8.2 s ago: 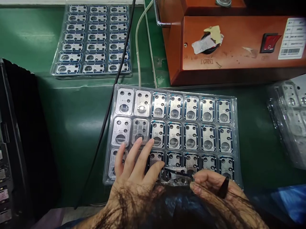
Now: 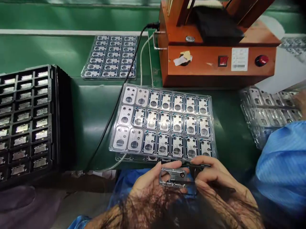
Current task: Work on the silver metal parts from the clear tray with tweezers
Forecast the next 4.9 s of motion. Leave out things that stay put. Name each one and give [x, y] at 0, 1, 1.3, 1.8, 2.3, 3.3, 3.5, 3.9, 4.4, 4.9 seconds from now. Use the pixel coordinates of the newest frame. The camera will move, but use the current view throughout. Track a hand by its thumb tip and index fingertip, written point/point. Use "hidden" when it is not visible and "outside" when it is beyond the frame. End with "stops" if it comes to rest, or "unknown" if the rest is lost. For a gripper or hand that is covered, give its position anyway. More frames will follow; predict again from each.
black tweezers: [203, 185] [196, 179] [194, 177] [192, 174] [192, 174] [193, 175] [193, 174] [195, 176] [198, 183] [199, 183]
left hand: [161, 164]/[180, 164] [159, 157]/[179, 163] [160, 159]/[179, 164] stops

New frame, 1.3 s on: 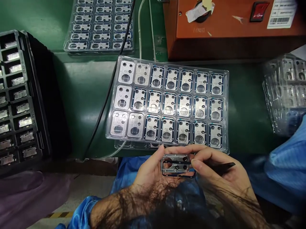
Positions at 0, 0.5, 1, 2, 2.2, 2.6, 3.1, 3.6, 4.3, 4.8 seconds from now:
black tweezers: [203, 164] [202, 162] [201, 161] [202, 162] [202, 162] [204, 163] [207, 171] [209, 170] [205, 170] [197, 175]
right hand: [190, 160]/[193, 171] [189, 158]/[192, 167] [187, 157]/[191, 168] [188, 157]/[191, 167] [187, 156]/[191, 167] [188, 158]/[193, 168] [190, 163]/[193, 171] [190, 161]/[193, 170] [190, 160]/[191, 166] [196, 174]/[197, 186]

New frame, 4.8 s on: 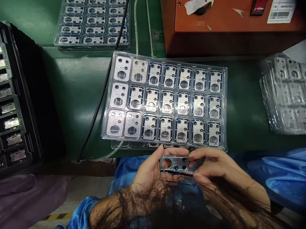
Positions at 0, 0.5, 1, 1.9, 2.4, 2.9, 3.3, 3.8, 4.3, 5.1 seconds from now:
black tweezers: [197, 176] [205, 169] [206, 167] [210, 168] [211, 169] [210, 169] [209, 169] [211, 170] [209, 169] [208, 169]
left hand: [162, 146]/[183, 152] [163, 147]/[184, 154] [162, 147]/[184, 154] [164, 147]/[185, 154] [164, 147]/[184, 156] [163, 147]/[182, 155] [163, 146]/[183, 155] [161, 146]/[187, 155] [175, 163]/[185, 154] [176, 162]/[186, 157]
right hand: [196, 174]/[197, 186] [191, 163]/[194, 172] [189, 161]/[194, 170] [188, 160]/[192, 169] stops

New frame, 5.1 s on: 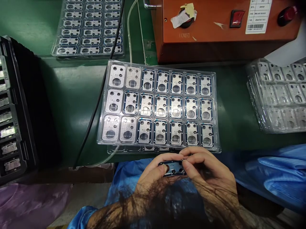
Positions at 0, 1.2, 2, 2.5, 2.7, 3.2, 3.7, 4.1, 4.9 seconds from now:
silver metal camera plate: [172, 168] [168, 168] [165, 167] [165, 168] [166, 169] [165, 164] [165, 164] [167, 166] [160, 162]
black tweezers: [201, 170] [195, 177] hidden hidden hidden [192, 178] [201, 172] [200, 172] [196, 179]
left hand: [169, 165]/[180, 159] [177, 163]/[180, 159] [175, 164]/[178, 161] [175, 166]/[179, 161] [175, 164]/[178, 160] [174, 159]/[176, 157] [174, 160]/[173, 157] [177, 163]/[174, 160] [169, 157]/[165, 155]
right hand: [183, 163]/[186, 170] [183, 163]/[182, 166] [185, 169]/[179, 163] [184, 169]/[179, 163] [187, 171]/[180, 163] [178, 164]/[183, 152] [185, 164]/[182, 162] [184, 163]/[182, 165] [179, 171]/[179, 171]

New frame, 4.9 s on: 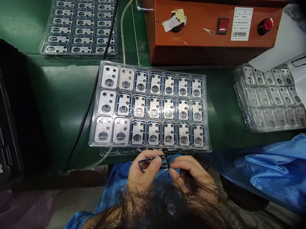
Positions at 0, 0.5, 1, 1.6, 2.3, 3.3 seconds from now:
silver metal camera plate: [153, 163] [152, 165] [152, 164] [157, 163] [164, 162] [165, 162]
black tweezers: [187, 179] [189, 180] [190, 181] [186, 174] [193, 176] [194, 174]
left hand: [161, 158]/[158, 156] [162, 160]/[158, 157] [162, 158]/[158, 155] [161, 156]/[162, 154] [151, 158]/[162, 156] [152, 170]/[163, 182]
right hand: [171, 171]/[171, 171] [169, 169]/[170, 171] [174, 172]/[174, 174] [165, 167]/[167, 173] [171, 164]/[169, 172] [172, 163]/[172, 177]

